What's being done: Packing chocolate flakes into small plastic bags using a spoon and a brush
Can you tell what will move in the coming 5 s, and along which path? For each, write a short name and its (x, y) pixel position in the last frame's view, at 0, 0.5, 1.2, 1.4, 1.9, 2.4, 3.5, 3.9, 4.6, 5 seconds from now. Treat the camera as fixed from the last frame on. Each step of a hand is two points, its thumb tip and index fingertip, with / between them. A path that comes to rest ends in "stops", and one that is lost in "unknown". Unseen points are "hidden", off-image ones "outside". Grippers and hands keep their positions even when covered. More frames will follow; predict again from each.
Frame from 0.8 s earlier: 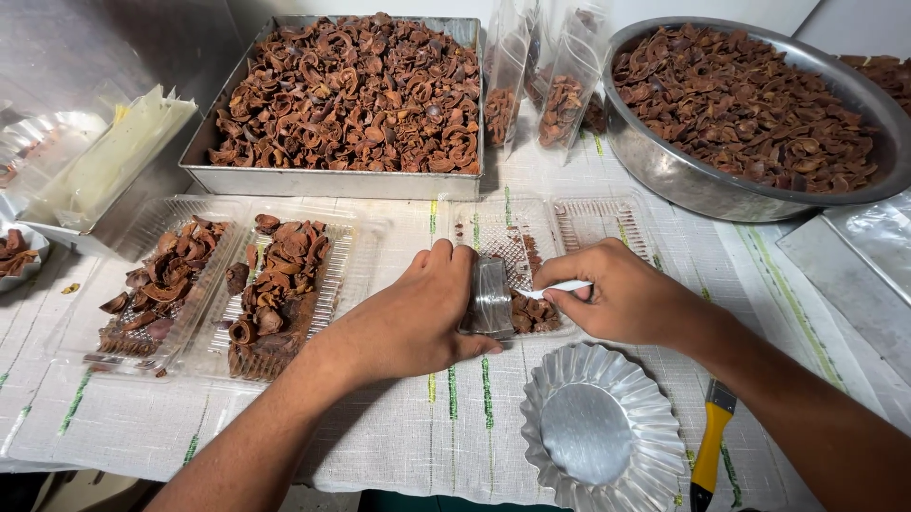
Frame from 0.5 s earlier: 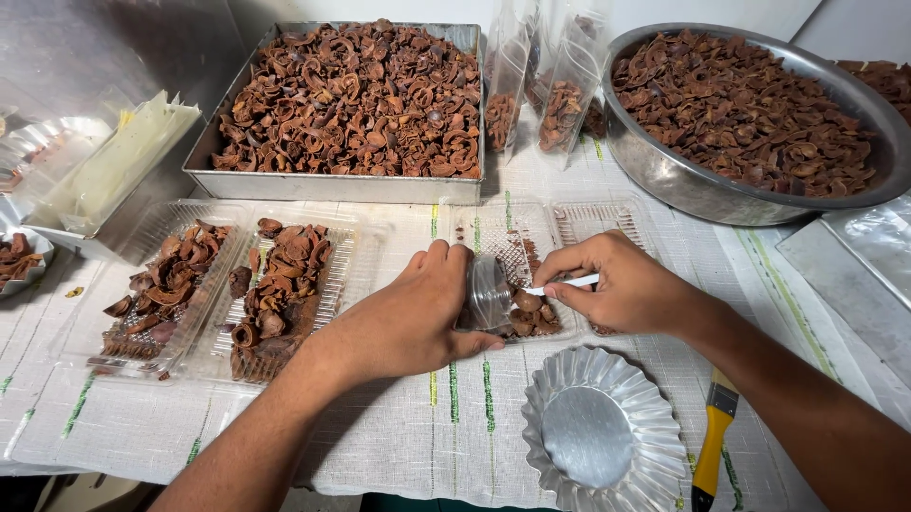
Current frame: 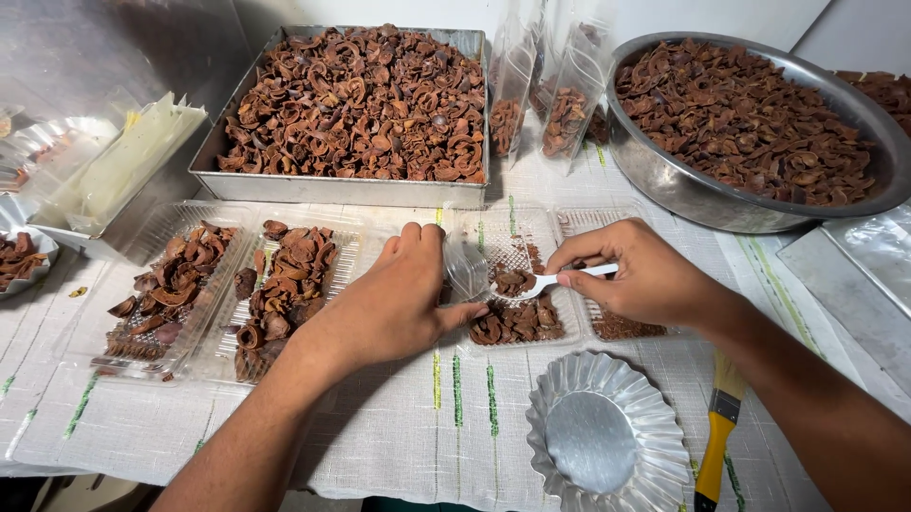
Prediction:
white plastic spoon: (558, 279) (550, 246) (536, 191) (525, 240) (498, 244) (537, 250) (530, 298) (529, 298) (538, 286) (534, 257)
small clear plastic bag: (464, 270) (463, 268) (459, 276) (465, 295) (468, 300) (468, 301) (469, 298) (467, 293) (460, 277) (467, 283)
left hand: (483, 313)/(443, 268) (494, 300)/(445, 268) (483, 320)/(439, 283) (477, 345)/(439, 304) (480, 357)/(445, 304) (477, 355)/(446, 292) (477, 353)/(450, 291) (482, 342)/(446, 286) (474, 318)/(434, 268) (485, 325)/(447, 271)
right hand: (558, 278)/(544, 277) (511, 273)/(506, 276) (580, 203)/(553, 205) (586, 248)/(539, 245) (562, 273)/(526, 268) (587, 268)/(546, 265) (543, 295)/(509, 297) (541, 295)/(509, 303) (550, 278)/(521, 285) (553, 246)/(526, 254)

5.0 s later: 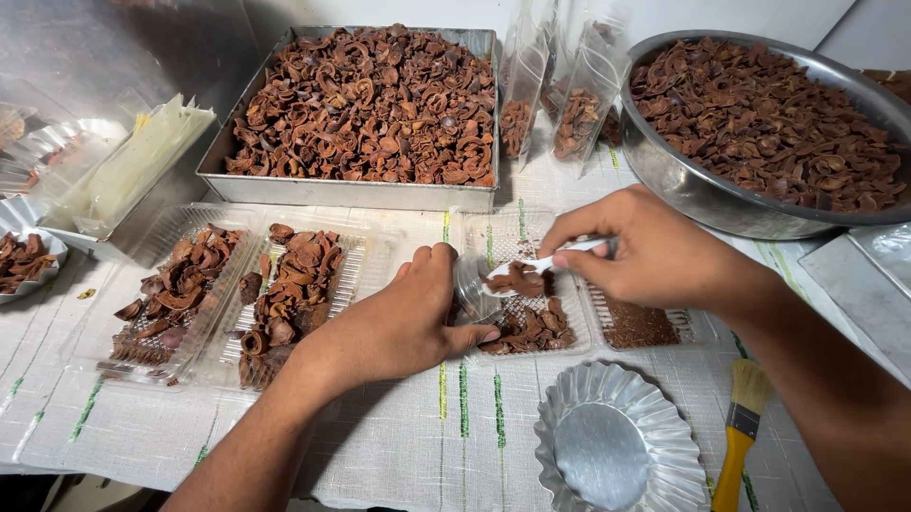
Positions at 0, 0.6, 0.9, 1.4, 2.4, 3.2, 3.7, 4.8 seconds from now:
white plastic spoon: (542, 263) (510, 223) (558, 207) (499, 258) (534, 302) (549, 297) (552, 242) (512, 196)
small clear plastic bag: (473, 289) (465, 263) (473, 288) (473, 319) (475, 298) (472, 275) (469, 279) (453, 248)
left hand: (491, 333)/(452, 277) (504, 287)/(459, 250) (498, 340)/(460, 296) (472, 371)/(459, 316) (486, 349)/(458, 299) (495, 326)/(453, 276) (494, 316)/(454, 281) (495, 272)/(450, 242)
right hand: (562, 252)/(534, 260) (578, 224)/(531, 226) (593, 208)/(585, 214) (570, 264)/(551, 276) (543, 310)/(524, 307) (550, 306)/(535, 303) (563, 253)/(548, 245) (597, 203)/(553, 200)

